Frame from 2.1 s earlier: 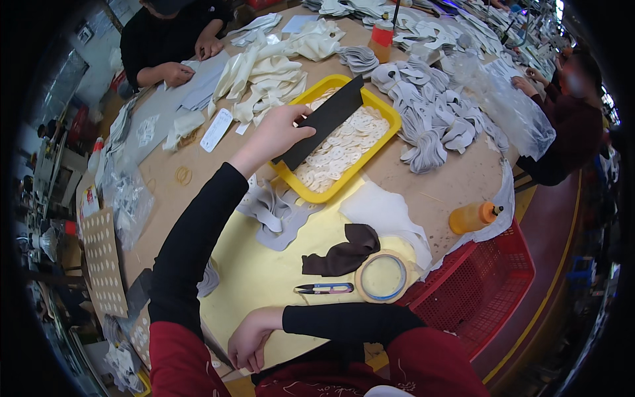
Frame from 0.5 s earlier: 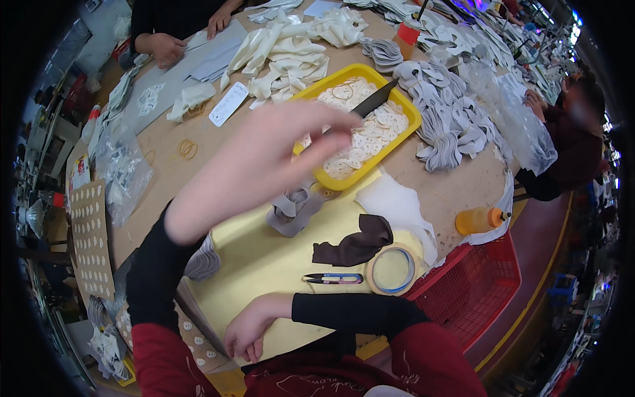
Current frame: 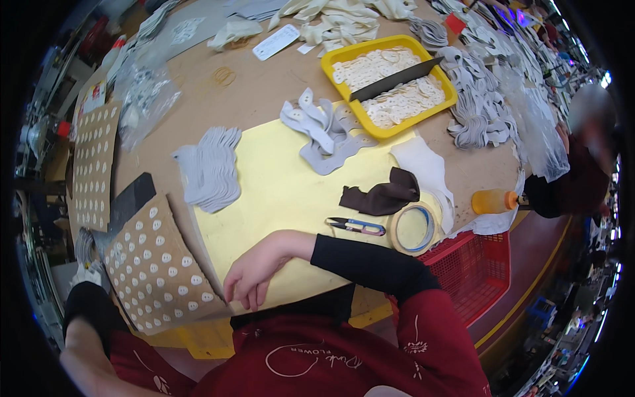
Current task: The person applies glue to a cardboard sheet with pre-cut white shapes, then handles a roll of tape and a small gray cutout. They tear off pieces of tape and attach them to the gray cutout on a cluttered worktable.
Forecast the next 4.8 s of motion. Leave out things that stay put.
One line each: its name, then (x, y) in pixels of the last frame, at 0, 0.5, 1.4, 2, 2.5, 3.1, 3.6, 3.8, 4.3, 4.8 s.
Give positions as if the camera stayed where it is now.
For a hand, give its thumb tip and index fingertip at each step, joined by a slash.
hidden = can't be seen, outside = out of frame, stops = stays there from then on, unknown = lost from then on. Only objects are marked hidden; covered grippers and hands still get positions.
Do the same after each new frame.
cardboard sheet with white shapes: (159, 268) (159, 268) (139, 269) (138, 258) (137, 258) (137, 258) (138, 257) (138, 256) (137, 258) (133, 259)
gray fabric cutout: hidden hidden hidden hidden (210, 154) (265, 261) stops
pink and blue thread snips: (357, 226) (357, 226) (357, 226) (357, 226) (357, 226) (357, 226) (367, 219) (372, 220) (405, 209) (384, 209)
left hand: (264, 356)/(301, 358) (198, 385)/(182, 391) (207, 306)/(210, 292) (188, 278)/(200, 264) (205, 282)/(201, 267) (218, 287)/(210, 274) (197, 278)/(178, 261) stops
right hand: (238, 298)/(233, 302) (250, 297)/(239, 294) (193, 248)/(190, 231) (228, 197)/(222, 181) (213, 188)/(215, 182) (299, 275)/(289, 270) (369, 222)/(369, 208) (372, 223)/(372, 213) (409, 202)/(414, 178) (373, 215)/(377, 189)

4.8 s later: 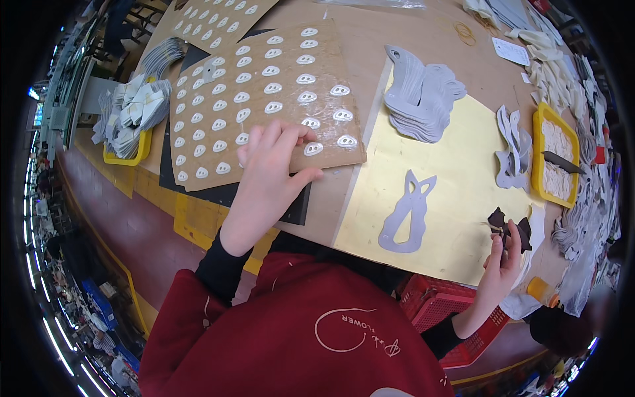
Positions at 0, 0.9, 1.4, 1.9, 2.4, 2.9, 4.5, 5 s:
pink and blue thread snips: (505, 241) (470, 231) (474, 241) stops
masking tape roll: (507, 270) (507, 270) (500, 268) (505, 280) (500, 287) (480, 274) (486, 231) (466, 222)
small white oval piece: hidden (295, 150) (278, 138) (290, 138) (437, 224) hidden hidden hidden
left hand: (315, 174)/(307, 145) (293, 154)/(291, 148) (278, 142)/(270, 137) (295, 139)/(290, 137) (436, 227)/(441, 219) (456, 272)/(475, 244) (435, 258)/(460, 226) (438, 245)/(463, 201)
right hand: (498, 239)/(509, 223) (479, 241)/(489, 228) (510, 275)/(520, 273) (516, 286)/(529, 283) (502, 297)/(522, 306) (474, 274)/(501, 276) (448, 257)/(468, 240) (421, 254)/(432, 238)

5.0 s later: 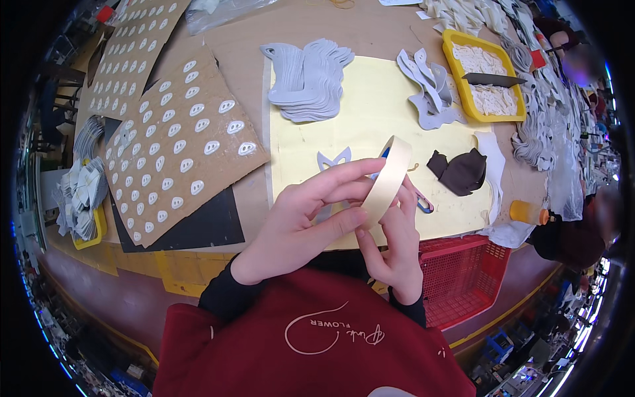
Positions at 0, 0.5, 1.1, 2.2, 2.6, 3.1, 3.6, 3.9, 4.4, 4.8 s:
masking tape roll: (385, 183) (377, 206) (390, 290) (381, 255) (375, 226) (387, 218) (388, 231) (387, 236) (401, 226) (407, 223)
left hand: (360, 217)/(372, 163) (321, 212)/(331, 173) (361, 290)/(387, 259) (364, 252)/(368, 219) (361, 226)/(349, 206) (373, 225)/(373, 200) (358, 224)/(367, 209) (355, 225)/(358, 217) (367, 219)/(365, 212) (373, 218)/(378, 200)
right hand: (361, 229)/(362, 211) (389, 226)/(408, 191) (397, 286)/(418, 252) (367, 260)/(400, 235) (342, 256)/(358, 231) (354, 255)/(367, 234) (355, 270)/(371, 248) (356, 274)/(371, 254) (372, 263)/(389, 246) (382, 257)/(400, 242)

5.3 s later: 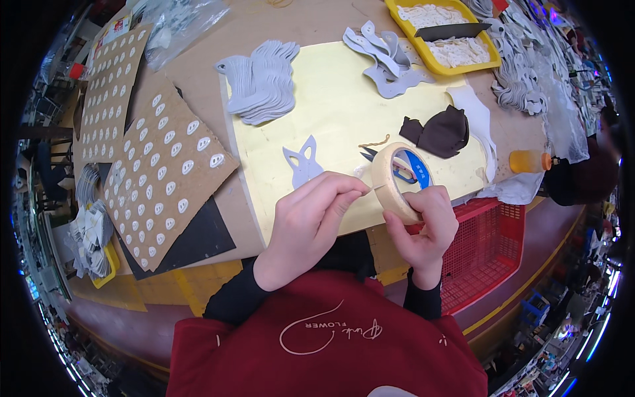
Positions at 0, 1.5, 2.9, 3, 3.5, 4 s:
pink and blue thread snips: (391, 165) (391, 165) (433, 140) (446, 148) hidden hidden
masking tape roll: (402, 183) (402, 230) (325, 172) (318, 167) (340, 114) (331, 132)
strip of masking tape: hidden (369, 252) hidden hidden hidden (373, 101)
twisted tan rubber band: (376, 142) (376, 142) (408, 130) (412, 137) hidden hidden
left hand: (354, 197)/(356, 188) (344, 253)/(340, 252) (298, 216)/(326, 196) (308, 178)/(347, 153) (387, 53)/(415, 37) (381, 70)/(405, 56)
right hand: (384, 212)/(400, 199) (393, 248)/(406, 228) (431, 144)/(429, 137) (425, 150)/(430, 135) (447, 113)/(442, 103) (468, 113)/(467, 113)

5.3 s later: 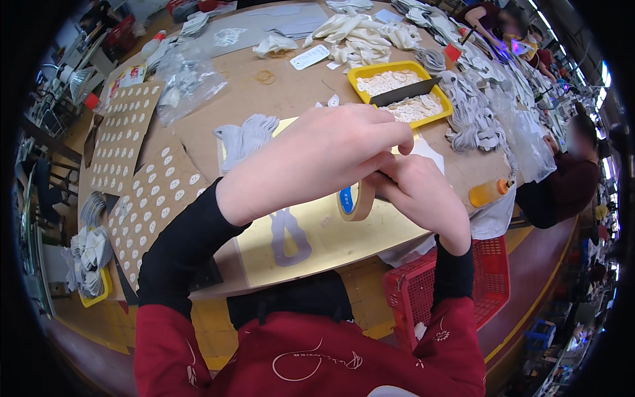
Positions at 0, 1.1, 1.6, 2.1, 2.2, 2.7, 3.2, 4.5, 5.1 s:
pink and blue thread snips: hidden (440, 190) (429, 192) (414, 195) stops
masking tape roll: (354, 197) (404, 181) stops
strip of masking tape: hidden (317, 129) (301, 216) (332, 245) (329, 245) (322, 248) (325, 277) (341, 261) (297, 242)
left hand: (386, 158)/(393, 146) (293, 127)/(293, 107) (282, 223)/(280, 202) (314, 256)/(315, 233) (319, 257)/(321, 232) (315, 254)/(318, 238) (321, 280)/(319, 242) (333, 270)/(342, 261) (293, 231)/(305, 241)
right hand: (372, 176)/(373, 176) (431, 185)/(440, 172) (423, 183)/(437, 162) (337, 248)/(337, 236) (337, 250)/(336, 236) (324, 255)/(324, 245) (327, 282)/(325, 272) (335, 273)/(339, 261) (404, 201)/(405, 184)

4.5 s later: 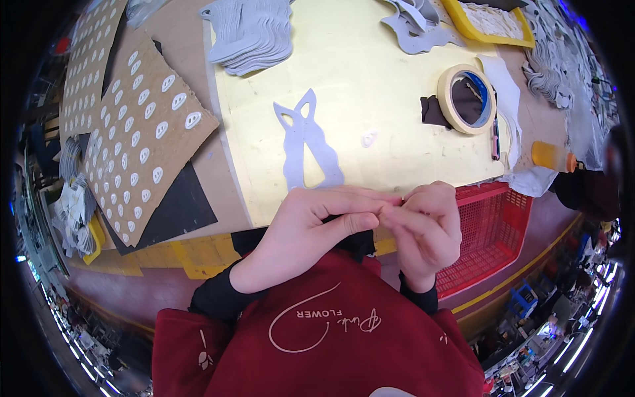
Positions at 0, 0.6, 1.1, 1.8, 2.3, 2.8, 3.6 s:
pink and blue thread snips: (494, 137) (494, 137) (494, 137) (483, 123) (447, 94) stops
masking tape roll: (466, 99) (463, 97) (532, 121) (563, 156) (534, 126) (507, 105) (533, 115)
strip of masking tape: (387, 209) (326, 180) hidden hidden hidden hidden hidden
left hand: (375, 223)/(388, 209) (320, 164)/(339, 176) (415, 186)/(435, 164) (485, 139)/(483, 133) (533, 159)/(565, 156) (511, 136)/(552, 135) (520, 91)/(533, 60)
right hand: (374, 222)/(385, 211) (472, 132)/(480, 111) (563, 165)/(560, 144) (569, 195)/(577, 182) (542, 161)/(552, 152) (520, 144)/(530, 138) (554, 216)/(562, 164)

